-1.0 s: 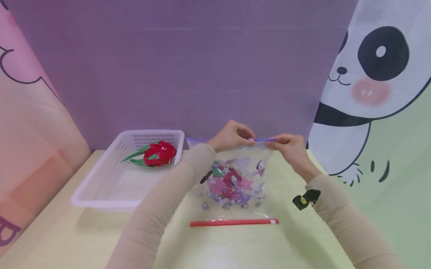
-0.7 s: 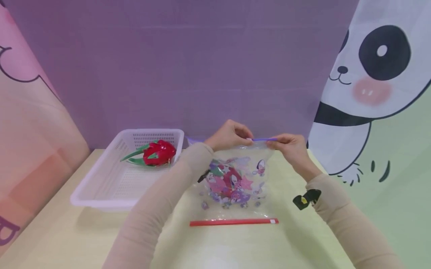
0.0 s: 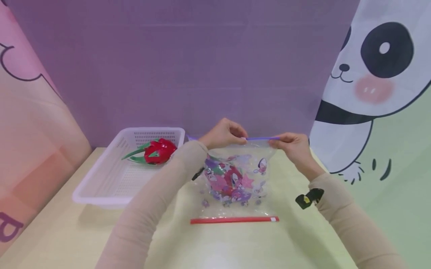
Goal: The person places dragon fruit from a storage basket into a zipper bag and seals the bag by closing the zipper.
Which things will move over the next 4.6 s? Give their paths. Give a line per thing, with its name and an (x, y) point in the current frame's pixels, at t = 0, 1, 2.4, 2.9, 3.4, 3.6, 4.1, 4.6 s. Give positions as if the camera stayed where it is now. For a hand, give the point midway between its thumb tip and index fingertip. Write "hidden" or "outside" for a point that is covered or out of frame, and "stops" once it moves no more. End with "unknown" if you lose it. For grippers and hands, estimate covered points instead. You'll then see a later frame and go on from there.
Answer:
left hand: (248, 142) (237, 141) (224, 142) (221, 142) (216, 142) (215, 142) (213, 143) (210, 141)

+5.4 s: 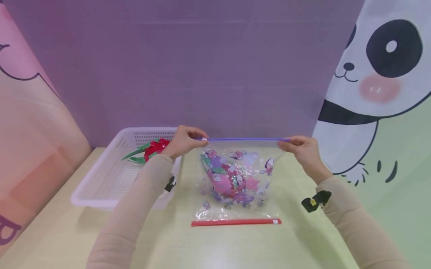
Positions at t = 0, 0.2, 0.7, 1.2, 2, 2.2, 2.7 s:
purple-zip star-print bag with dragon fruit: (238, 173) (238, 173) (237, 173) (238, 173) (239, 171) (247, 167) (283, 146)
left hand: (209, 141) (208, 141) (204, 141) (202, 141) (204, 134) (212, 128) (250, 114)
right hand: (280, 142) (281, 142) (280, 143) (282, 143) (284, 141) (293, 134) (329, 117)

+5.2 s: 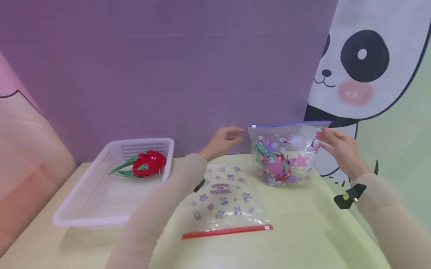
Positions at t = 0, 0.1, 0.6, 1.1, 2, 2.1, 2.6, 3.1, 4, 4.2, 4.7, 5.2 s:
red-zip clear cartoon-print bag: (223, 199) (223, 199) (223, 199) (223, 199) (224, 198) (224, 198) (224, 197) (223, 195) (215, 187) (218, 190) (219, 170) (216, 170)
left hand: (243, 136) (239, 141) (216, 176) (207, 203) (203, 227) (203, 228) (201, 229) (202, 224) (214, 179) (214, 172) (189, 153) (178, 160)

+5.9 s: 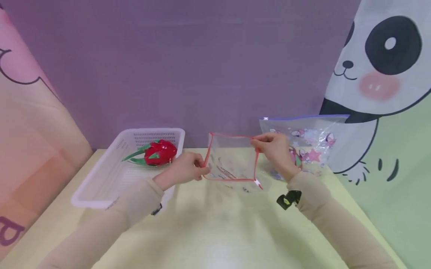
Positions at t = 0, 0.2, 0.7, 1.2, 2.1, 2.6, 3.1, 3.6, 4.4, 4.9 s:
red-zip clear cartoon-print bag: (232, 164) (232, 168) (232, 178) (237, 180) stops
red dragon fruit with green leaves: (160, 152) (160, 152) (160, 152) (160, 152) (161, 152) (161, 152) (161, 152) (161, 152) (157, 140) (157, 146)
left hand: (207, 171) (212, 179) (208, 189) (181, 167) (162, 148) (162, 151) (163, 154) (163, 152) (158, 142) (159, 147)
right hand: (252, 141) (249, 144) (243, 156) (246, 159) stops

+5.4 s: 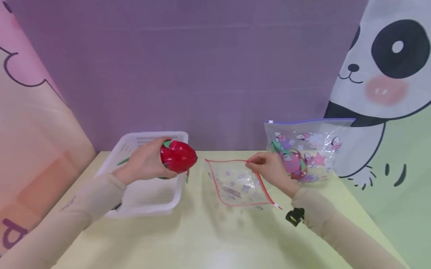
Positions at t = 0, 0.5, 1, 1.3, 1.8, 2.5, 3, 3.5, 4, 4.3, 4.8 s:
red-zip clear cartoon-print bag: (239, 185) (237, 184) (238, 183) (243, 188) (248, 192) (248, 194) (242, 194) (242, 196) (243, 191) (244, 190) (239, 191)
red dragon fruit with green leaves: (176, 157) (187, 166) (201, 173) (211, 172) (221, 181) (219, 184) (226, 192) (233, 192) (230, 197) stops
left hand: (176, 157) (188, 168) (203, 174) (210, 172) (218, 180) (217, 183) (223, 190) (226, 186) (230, 194) (226, 195) (211, 174)
right hand: (247, 164) (243, 163) (242, 162) (239, 162) (235, 164) (230, 163) (222, 163) (222, 162) (235, 153) (239, 151) (240, 150)

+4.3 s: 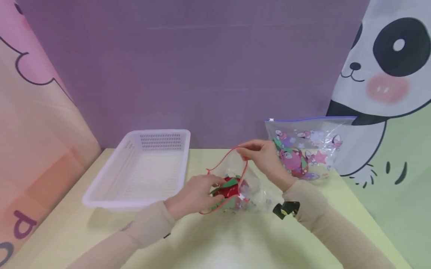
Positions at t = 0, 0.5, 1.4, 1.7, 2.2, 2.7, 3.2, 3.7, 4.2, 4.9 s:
red-zip clear cartoon-print bag: (243, 185) (239, 186) (239, 182) (240, 180) (240, 178) (240, 172) (241, 159) (238, 161) (236, 159) (234, 157)
red dragon fruit with green leaves: (229, 191) (228, 193) (236, 192) (239, 188) (240, 187) (241, 182) (241, 174) (238, 178) (234, 175) (232, 174)
left hand: (226, 190) (212, 169) (217, 172) (216, 166) (213, 162) (210, 156) (201, 133) (198, 129) (195, 131) (194, 125)
right hand: (239, 148) (240, 147) (247, 145) (249, 145) (262, 172) (268, 174) (284, 140) (281, 132) (277, 129) (277, 130)

